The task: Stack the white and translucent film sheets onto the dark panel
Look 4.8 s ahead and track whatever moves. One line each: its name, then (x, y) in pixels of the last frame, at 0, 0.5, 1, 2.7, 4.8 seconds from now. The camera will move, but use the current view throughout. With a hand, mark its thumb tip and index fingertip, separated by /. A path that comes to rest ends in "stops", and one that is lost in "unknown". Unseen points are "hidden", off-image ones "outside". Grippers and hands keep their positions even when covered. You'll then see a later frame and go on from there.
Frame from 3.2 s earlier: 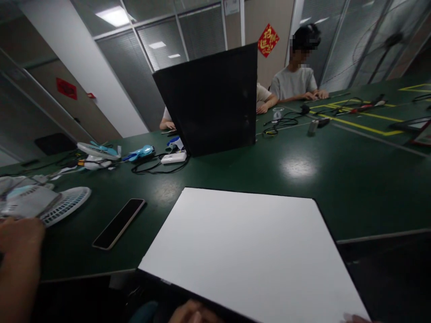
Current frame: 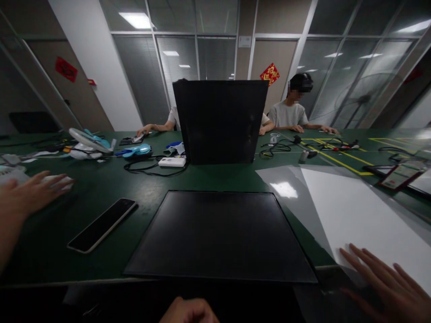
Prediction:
white film sheet: (360, 220) (290, 218) (234, 217) (222, 225) (222, 225)
glossy translucent film sheet: (294, 197) (294, 197) (294, 197) (266, 223) (223, 225)

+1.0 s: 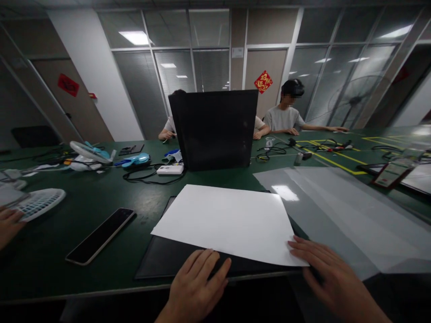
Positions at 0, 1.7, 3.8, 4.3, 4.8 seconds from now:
white film sheet: (229, 222) (216, 230) stops
glossy translucent film sheet: (306, 215) (260, 226) (220, 230) stops
translucent film sheet: (343, 214) (343, 214) (343, 214) (324, 217) (302, 222)
right hand: (306, 267)/(289, 252) (318, 282)/(301, 270) (338, 273)/(336, 238) unknown

